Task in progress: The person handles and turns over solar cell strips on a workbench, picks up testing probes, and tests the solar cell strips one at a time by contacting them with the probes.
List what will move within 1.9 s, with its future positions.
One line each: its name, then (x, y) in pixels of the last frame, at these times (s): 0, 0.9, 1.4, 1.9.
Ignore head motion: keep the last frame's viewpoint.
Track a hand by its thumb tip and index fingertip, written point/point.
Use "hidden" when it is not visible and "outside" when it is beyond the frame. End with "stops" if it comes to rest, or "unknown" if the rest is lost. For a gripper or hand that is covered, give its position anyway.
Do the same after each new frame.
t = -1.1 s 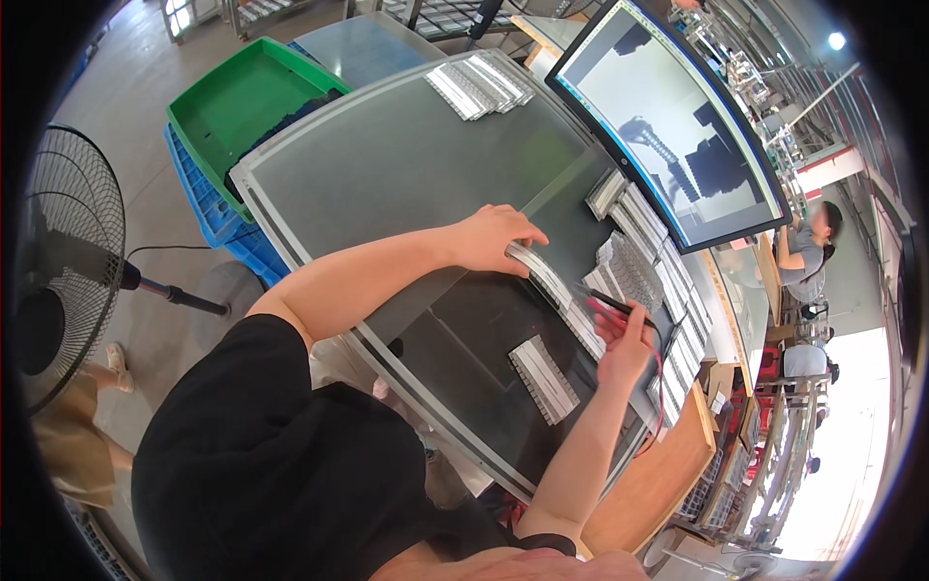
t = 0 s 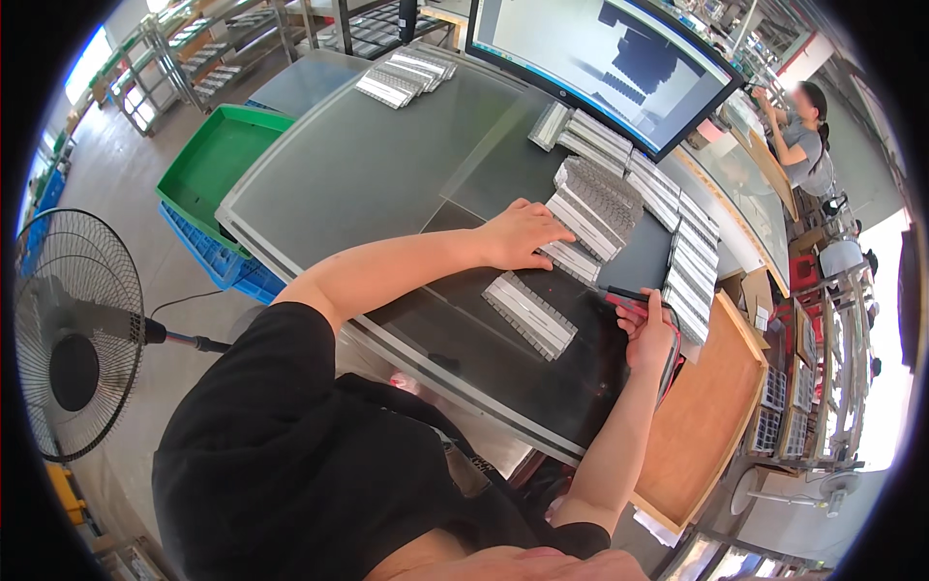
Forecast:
silver solar cell strip: (566, 257) (565, 255) (581, 231) (581, 231)
left hand: (544, 267)/(570, 238) (547, 261)/(575, 236) (514, 332)/(550, 304) (529, 332)/(560, 304)

